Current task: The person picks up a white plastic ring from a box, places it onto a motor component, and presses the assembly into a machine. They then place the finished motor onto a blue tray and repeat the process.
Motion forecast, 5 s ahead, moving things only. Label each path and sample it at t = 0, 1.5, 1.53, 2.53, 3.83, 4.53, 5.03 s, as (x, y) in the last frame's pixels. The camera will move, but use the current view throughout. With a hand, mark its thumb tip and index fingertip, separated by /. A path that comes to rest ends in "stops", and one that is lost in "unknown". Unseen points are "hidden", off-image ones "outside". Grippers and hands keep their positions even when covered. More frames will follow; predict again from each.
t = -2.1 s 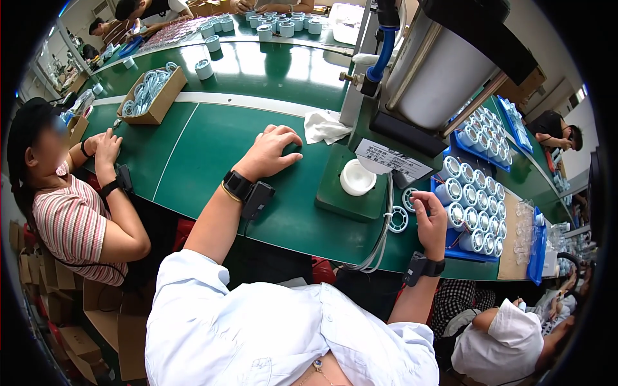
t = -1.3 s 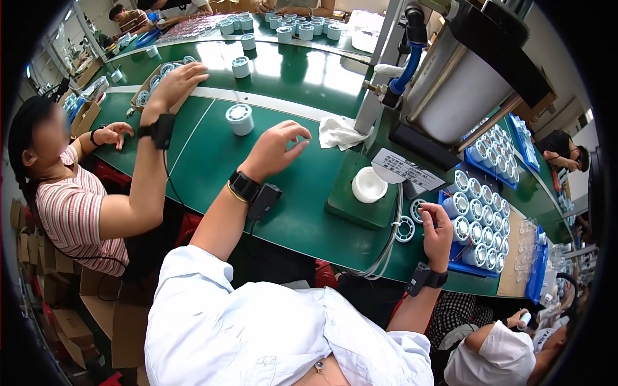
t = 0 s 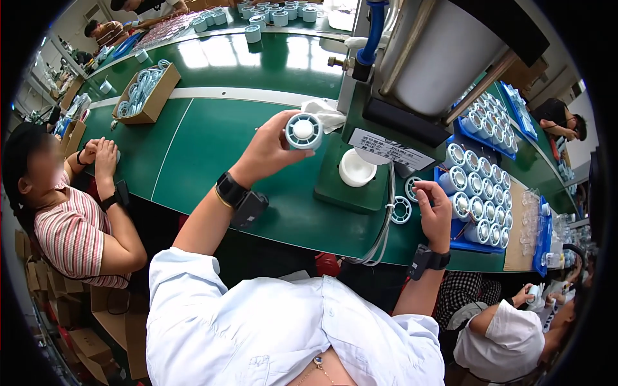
light blue cylindrical motor with wires: (303, 132) (353, 160) (351, 161) (462, 225) (466, 228) stops
left hand: (311, 154)/(309, 118) (291, 136)/(291, 125) (287, 136)/(287, 125) (291, 140)/(291, 129) (298, 150)/(301, 134) stops
right hand: (420, 191)/(416, 185) (347, 170)/(359, 144) (339, 166)/(353, 141) (447, 219)/(464, 202) (429, 188)/(425, 184) stops

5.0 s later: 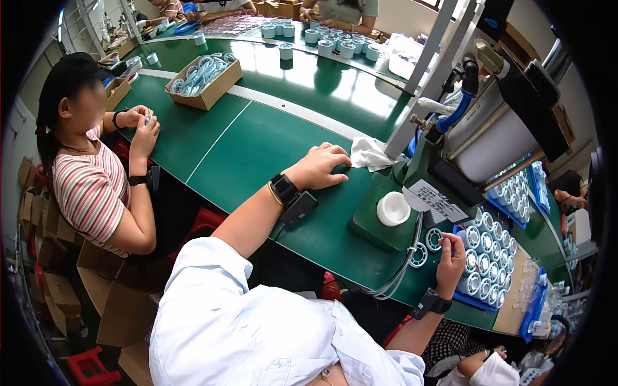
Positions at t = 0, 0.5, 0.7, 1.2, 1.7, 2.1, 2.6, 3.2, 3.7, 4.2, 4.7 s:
light blue cylindrical motor with wires: hidden hidden hidden hidden hidden (227, 126) (224, 129) (334, 234) (351, 252) (370, 260) (370, 262)
white spoked plastic ring: (417, 255) (417, 255) (417, 255) (417, 255) (417, 255) (417, 255) (417, 255) (417, 255) (416, 259) (371, 260) (371, 261)
right hand: (446, 240)/(443, 237) (448, 239)/(443, 237) (447, 238)/(443, 235) (446, 239)/(442, 236) (447, 239)/(443, 236) (447, 237)/(442, 234) (443, 238)/(442, 233) (407, 276)/(418, 258) (409, 268)/(426, 255) (369, 281)/(380, 244) (362, 277)/(381, 243)

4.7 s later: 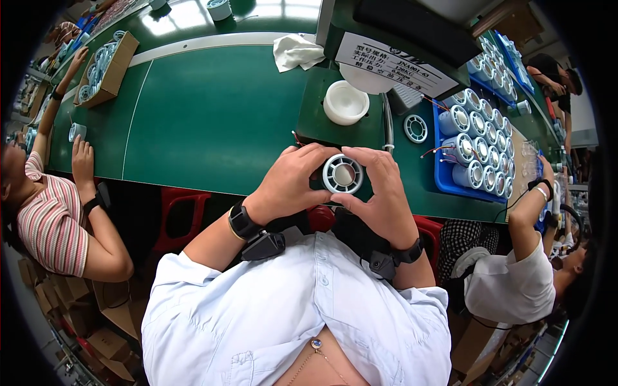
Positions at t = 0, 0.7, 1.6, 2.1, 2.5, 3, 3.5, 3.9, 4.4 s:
light blue cylindrical motor with wires: (342, 175) (339, 174) (347, 97) (346, 101) (350, 102) (379, 88) (438, 165) (436, 162) (443, 157)
white spoked plastic ring: (342, 174) (340, 174) (349, 89) (351, 93) (353, 96) (406, 135) (440, 165) (438, 162) (446, 156)
left hand: (330, 194)/(339, 155) (337, 191)/(341, 153) (346, 117)/(338, 76) (247, 49)/(251, 44) (280, 71)/(279, 67) (273, 80)/(270, 77) (264, 85)/(265, 79) (268, 86)/(269, 79) (271, 88)/(273, 80)
right hand: (336, 198)/(345, 151) (353, 195)/(374, 146) (402, 120)/(406, 99) (396, 120)/(397, 100) (341, 113)/(353, 84) (354, 90)/(388, 57) (430, 172)/(460, 159) (471, 208)/(472, 198) (470, 182)/(469, 178)

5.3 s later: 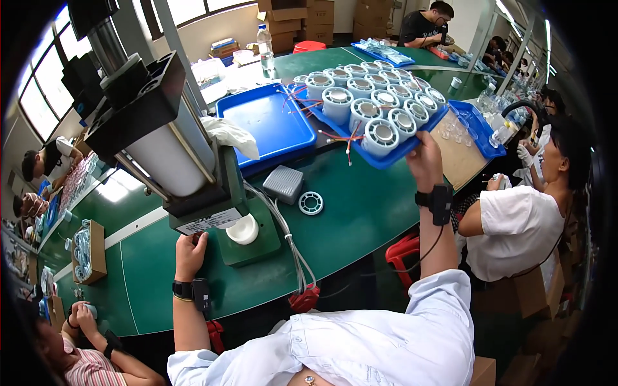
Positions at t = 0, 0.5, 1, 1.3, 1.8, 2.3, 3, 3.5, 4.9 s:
light blue cylindrical motor with wires: (401, 124) (384, 126) (386, 128) (386, 128) (386, 128) (386, 128) (386, 128) (386, 128) hidden
light blue cylindrical motor with wires: (380, 137) (360, 127) stops
white spoked plastic ring: (382, 132) (360, 121) stops
blue plastic tray: (476, 128) (476, 128) (476, 128) (476, 128) (476, 128) (476, 128) (476, 128) (458, 80) (395, 220)
left hand: (206, 235)/(204, 231) (226, 290)/(222, 279) (220, 275)/(217, 264) (217, 282)/(214, 273) (211, 280)/(209, 281) (211, 287)/(208, 282) (210, 292)/(208, 283) (205, 298)/(205, 291) (214, 297)/(212, 288)
right hand: (415, 129)/(411, 125) (392, 117)/(388, 119) (386, 133)/(384, 135) (345, 170)/(343, 171) (324, 166)/(332, 160) (380, 200)/(374, 196) (453, 207)/(465, 195) (473, 113)/(494, 95) (423, 257)/(427, 256)

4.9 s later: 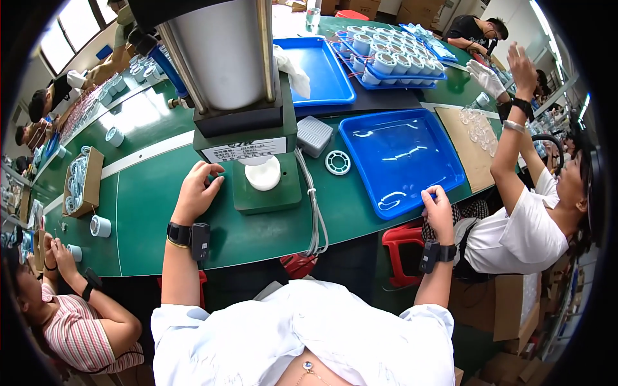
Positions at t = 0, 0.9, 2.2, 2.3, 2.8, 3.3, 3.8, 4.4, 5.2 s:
light blue cylindrical motor with wires: (100, 227) (112, 229) (274, 233) (274, 233) (278, 234) (264, 165) (270, 170) (272, 168) (417, 118)
white spoked plastic ring: (338, 162) (338, 162) (284, 232) (284, 233) (285, 233) (267, 159) (272, 161) (273, 163) (421, 113)
left hand: (221, 180)/(220, 170) (117, 234)/(104, 211) (277, 256)/(270, 223) (277, 256)/(270, 222) (281, 255)/(271, 218) (275, 182)/(258, 152) (271, 183)/(256, 161) (203, 177)/(200, 175) (192, 182)/(189, 183)
right hand: (421, 192)/(424, 194) (367, 202)/(367, 180) (284, 252)/(258, 217) (285, 251)/(260, 215) (289, 250)/(273, 206) (361, 192)/(368, 165) (326, 166)/(322, 145) (270, 183)/(270, 155) (417, 133)/(431, 120)

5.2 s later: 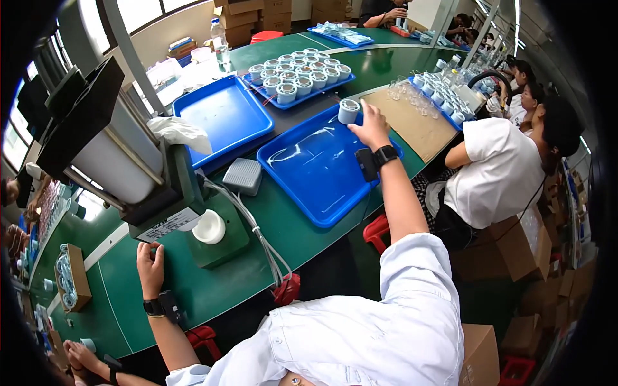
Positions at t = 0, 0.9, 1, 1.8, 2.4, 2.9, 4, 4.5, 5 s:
left hand: (161, 247)/(158, 248) (168, 244)/(171, 241) (166, 245)/(168, 242) (165, 246)/(168, 245) (165, 247)/(169, 246) (178, 259)/(166, 242) outside outside outside
right hand: (353, 126)/(363, 108) (292, 198)/(287, 190) (290, 199)/(286, 192) (291, 199)/(287, 193) (291, 198)/(287, 192) (293, 195)/(289, 191) (321, 254)/(301, 257) (340, 189)/(323, 187) unknown

